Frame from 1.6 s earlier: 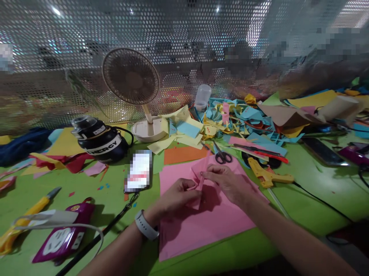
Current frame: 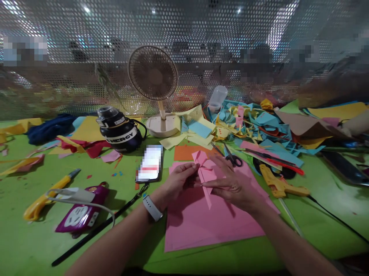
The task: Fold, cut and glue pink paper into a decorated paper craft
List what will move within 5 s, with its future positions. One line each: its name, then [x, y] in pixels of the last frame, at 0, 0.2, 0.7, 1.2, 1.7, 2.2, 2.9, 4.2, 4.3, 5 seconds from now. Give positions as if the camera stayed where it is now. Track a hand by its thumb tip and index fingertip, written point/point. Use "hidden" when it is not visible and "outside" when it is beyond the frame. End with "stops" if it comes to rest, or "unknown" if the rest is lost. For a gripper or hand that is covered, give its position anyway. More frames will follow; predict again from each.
folded pink paper piece: [205, 172] [206, 172] [202, 164] stops
left hand: [200, 165]/[199, 170] [202, 167]/[200, 171] [202, 168]/[203, 171] [202, 168]/[203, 171] [206, 174]/[205, 171] [208, 175]/[208, 171] [208, 174]/[208, 173] [205, 171]/[202, 166] stops
right hand: [209, 190]/[203, 185] [208, 196]/[203, 188] [210, 179]/[211, 182] [210, 179]/[211, 184] [210, 178]/[212, 185] [209, 178]/[212, 185] [209, 177]/[213, 185] [211, 172]/[207, 188] unknown

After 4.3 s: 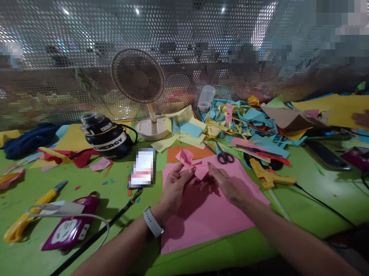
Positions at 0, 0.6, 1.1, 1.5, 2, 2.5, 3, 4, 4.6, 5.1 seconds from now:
folded pink paper piece: [194, 165] [194, 164] [196, 160] [203, 166] [192, 174] [196, 176] [193, 175] [197, 181] stops
yellow hot glue gun: [266, 176] [266, 176] [266, 176] [266, 176] [266, 176] [266, 176] [266, 176] [266, 176] [263, 174] [238, 158]
left hand: [196, 171]/[193, 164] [196, 171]/[192, 163] [194, 169]/[199, 165] [191, 174]/[197, 172] [184, 171]/[194, 166] [193, 190]/[190, 192] [188, 183]/[184, 182] [187, 189]/[186, 179] stops

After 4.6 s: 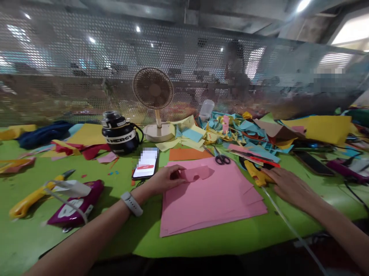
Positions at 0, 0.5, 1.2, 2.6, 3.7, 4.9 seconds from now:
folded pink paper piece: [196, 174] [196, 173] [196, 173] [189, 178] [186, 177] [189, 170]
yellow hot glue gun: [257, 175] [234, 159] [204, 140] [207, 168] [204, 169] hidden
left hand: [186, 181]/[186, 174] [187, 180]/[187, 175] [186, 181]/[187, 167] [186, 182]/[181, 180] stops

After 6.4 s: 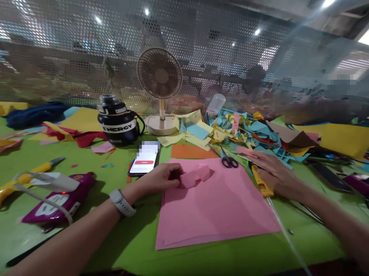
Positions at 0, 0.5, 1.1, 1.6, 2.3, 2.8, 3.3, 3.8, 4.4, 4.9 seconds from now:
left hand: [178, 185]/[183, 182] [177, 184]/[184, 181] [176, 183]/[185, 180] [177, 182]/[183, 180] [182, 181]/[180, 180] [181, 182]/[180, 179] [178, 182]/[177, 180] [180, 185]/[183, 182] [188, 185]/[193, 170] [192, 178]/[193, 168]
right hand: [255, 169]/[243, 159] [193, 153]/[187, 145] [191, 153]/[186, 146] [205, 136]/[193, 138] [208, 162]/[190, 158] [197, 176]/[182, 163] [192, 185]/[179, 167] [194, 177]/[184, 162] [197, 175]/[188, 166] [199, 172]/[191, 164]

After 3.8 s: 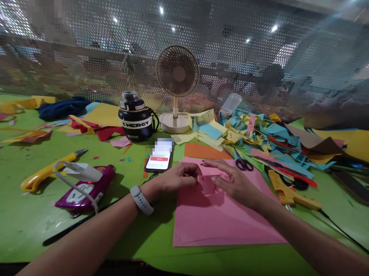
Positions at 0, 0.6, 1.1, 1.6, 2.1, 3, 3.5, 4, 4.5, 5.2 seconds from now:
folded pink paper piece: [210, 182] [212, 181] [217, 183] [219, 186] [220, 189] [220, 190] stops
left hand: [196, 184]/[200, 182] [205, 185]/[209, 171] [209, 178]/[208, 169] [209, 178]/[210, 169] [210, 179]/[211, 170] [209, 179]/[209, 171] [210, 178]/[209, 171] [211, 179]/[209, 173] [211, 177]/[209, 172] [210, 171]/[208, 173]
right hand: [211, 178]/[201, 162] [214, 176]/[204, 166] [216, 174]/[207, 165] [214, 174]/[207, 166] [213, 174]/[207, 163] [211, 174]/[206, 163] stops

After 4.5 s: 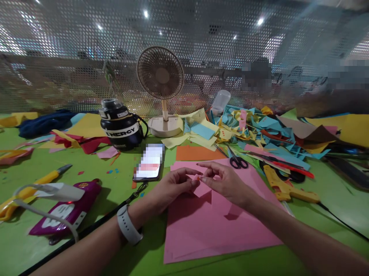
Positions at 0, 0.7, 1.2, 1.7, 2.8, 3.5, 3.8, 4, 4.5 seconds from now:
folded pink paper piece: [212, 194] [210, 195] [213, 194] [213, 194] [210, 197] [212, 187] [214, 191] [215, 191] [208, 185]
left hand: [201, 181]/[200, 176] [199, 176]/[199, 177] [200, 178]/[201, 176] [200, 180]/[202, 177] [200, 180]/[199, 180] [198, 175]/[191, 163] [201, 180]/[194, 165] [202, 181]/[196, 167] [195, 175]/[191, 168]
right hand: [201, 178]/[196, 165] [202, 181]/[195, 166] [203, 178]/[197, 165] [202, 179]/[197, 165] [203, 183]/[194, 166] [206, 172]/[200, 160] [202, 171]/[199, 159] [204, 168]/[200, 157] [235, 140]/[234, 157]

